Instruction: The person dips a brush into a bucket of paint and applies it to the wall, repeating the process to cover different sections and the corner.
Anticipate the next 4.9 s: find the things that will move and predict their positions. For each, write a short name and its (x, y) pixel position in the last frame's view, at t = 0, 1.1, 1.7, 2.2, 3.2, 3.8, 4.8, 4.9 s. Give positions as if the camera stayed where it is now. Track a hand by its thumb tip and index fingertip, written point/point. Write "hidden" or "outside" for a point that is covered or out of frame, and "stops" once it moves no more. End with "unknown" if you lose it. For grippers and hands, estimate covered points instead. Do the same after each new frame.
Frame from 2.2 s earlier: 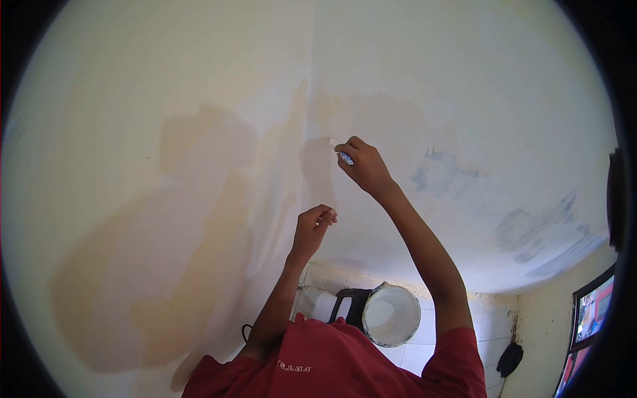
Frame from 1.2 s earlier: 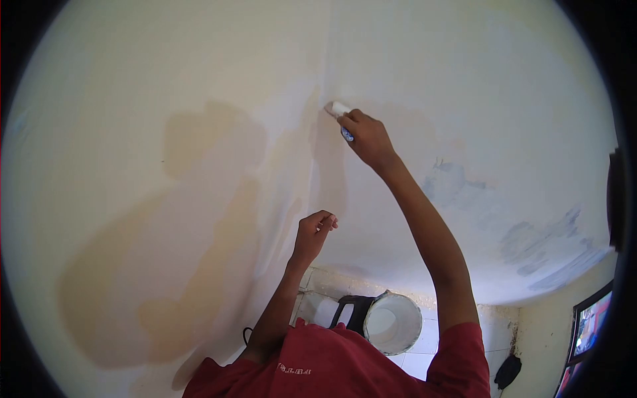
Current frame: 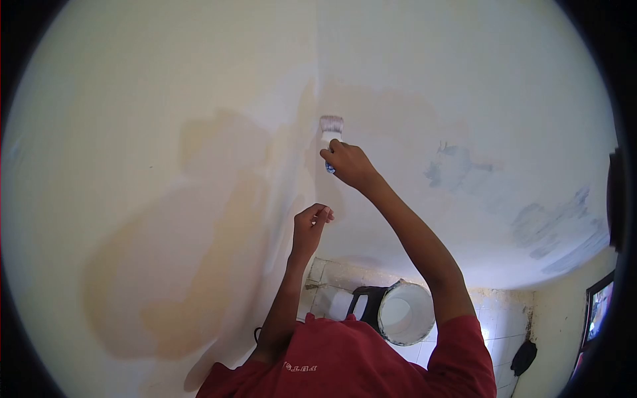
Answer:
paintbrush with blue-and-white handle: (331, 141) (329, 70) (324, 72) (325, 124) (335, 72) (365, 120) (441, 131) (415, 155)
left hand: (327, 209)/(331, 214) (333, 208)/(337, 214) (335, 208)/(338, 214) (337, 208)/(341, 213) (339, 209)/(343, 215) stops
right hand: (332, 161)/(327, 155) (332, 92)/(325, 85) (331, 87)/(322, 77) (332, 141)/(324, 133) (337, 93)/(331, 84) (369, 132)/(364, 125) (437, 151)/(436, 140) (414, 172)/(412, 163)

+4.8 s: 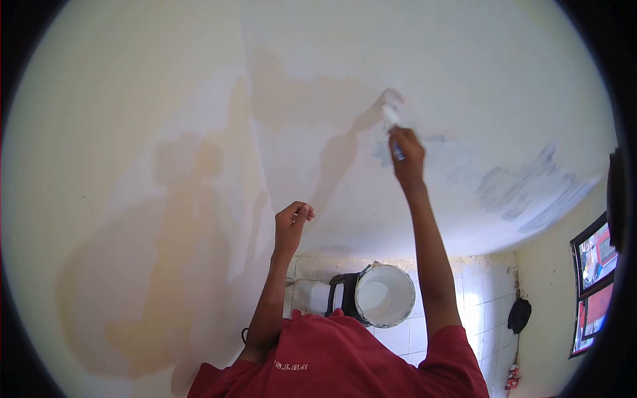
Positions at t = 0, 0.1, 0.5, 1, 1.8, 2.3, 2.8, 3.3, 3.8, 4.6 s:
paintbrush with blue-and-white handle: (394, 123) (371, 147) (372, 102) (329, 167) (336, 162) (428, 264) (398, 295) (378, 300) stops
left hand: (306, 206)/(312, 211) (306, 207)/(312, 212) (307, 206)/(312, 212) (310, 204)/(314, 209) (310, 208)/(315, 211) (390, 234)/(385, 241) (364, 294)/(361, 292) (362, 306)/(358, 298) stops
right hand: (391, 141)/(390, 132) (371, 163)/(368, 155) (370, 119)/(366, 109) (332, 175)/(329, 169) (338, 170)/(339, 164) (431, 264)/(431, 263) (399, 294)/(399, 294) (378, 300)/(377, 300) (379, 302)/(380, 301) (380, 302)/(383, 303)

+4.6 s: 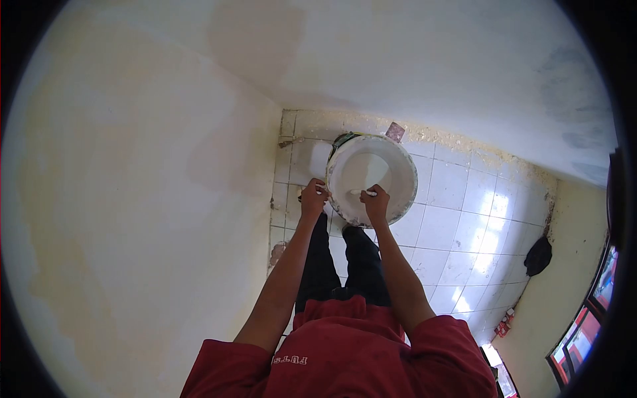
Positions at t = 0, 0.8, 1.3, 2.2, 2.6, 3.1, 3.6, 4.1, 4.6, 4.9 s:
paintbrush with blue-and-white handle: (362, 193) (363, 198) (355, 194) (356, 195) (368, 189) (382, 196) (391, 206) (134, 75) (69, 36) hidden
left hand: (330, 194)/(324, 185) (329, 194)/(325, 185) (331, 194)/(325, 185) (330, 193)/(325, 186) (329, 194)/(325, 187) (326, 191)/(325, 194) (317, 186)/(316, 188) (163, 127)/(168, 129) (115, 94)/(120, 94) (108, 90)/(114, 92)
right hand: (363, 191)/(367, 193) (368, 202)/(363, 200) (358, 197)/(355, 196) (358, 197)/(358, 194) (368, 192)/(368, 188) (384, 202)/(386, 196) (390, 214)/(392, 205) (153, 83)/(130, 77) (72, 35)/(71, 34) unknown

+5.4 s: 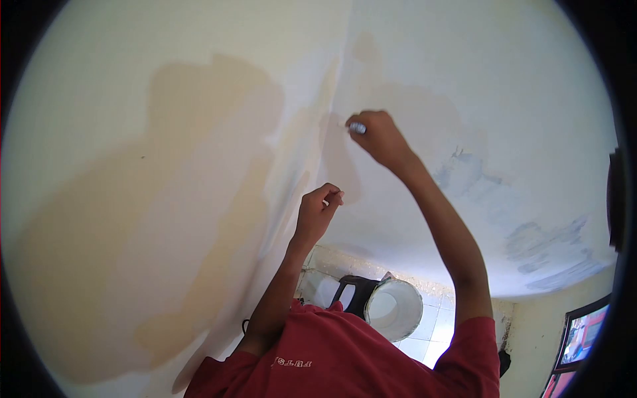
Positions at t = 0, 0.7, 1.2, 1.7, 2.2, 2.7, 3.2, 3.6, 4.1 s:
paintbrush with blue-and-white handle: (351, 127) (373, 51) (371, 102) (391, 19) (350, 83) (397, 47) (383, 85) (416, 32) (383, 87)
right hand: (354, 131)/(350, 125) (377, 55)/(373, 49) (374, 107)/(372, 101) (396, 23)/(392, 16) (352, 88)/(350, 83) (405, 50)/(402, 46) (388, 87)/(385, 80) (419, 38)/(418, 29) (385, 92)/(384, 84)

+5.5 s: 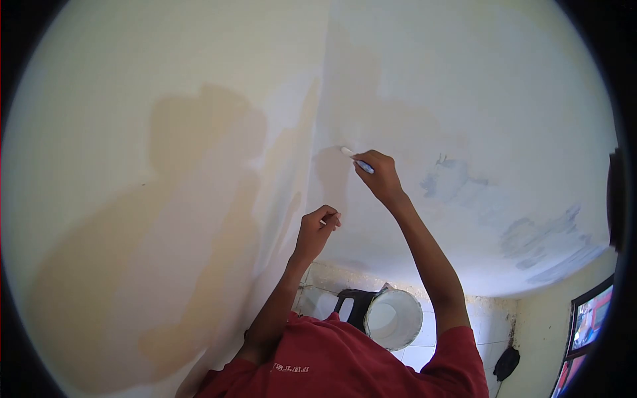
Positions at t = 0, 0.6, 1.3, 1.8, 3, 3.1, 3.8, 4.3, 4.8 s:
paintbrush with blue-and-white handle: (355, 158) (339, 153) (345, 140) (349, 134) (362, 119) (368, 121) (336, 139) (344, 108) (344, 110)
right hand: (357, 165)/(357, 157) (341, 158)/(339, 152) (347, 143)/(349, 138) (348, 140)/(351, 133) (359, 132)/(359, 122) (363, 132)/(364, 123) (335, 142)/(338, 138) (343, 117)/(349, 117) (344, 110)/(346, 110)

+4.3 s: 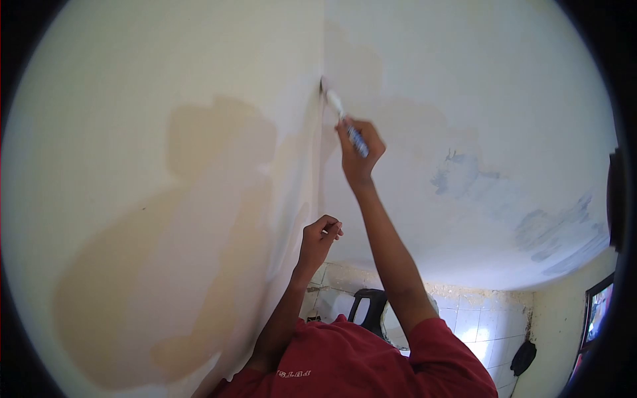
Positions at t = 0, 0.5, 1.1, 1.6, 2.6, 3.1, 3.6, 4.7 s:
paintbrush with blue-and-white handle: (342, 115) (343, 117) (335, 171) (387, 135) (341, 154) (370, 92) (341, 133) (367, 120)
right hand: (342, 124)/(349, 124) (343, 117)/(345, 117) (333, 176)/(338, 173) (388, 143)/(390, 139) (343, 173)/(337, 162) (368, 110)/(364, 99) (344, 146)/(338, 135) (367, 139)/(364, 131)

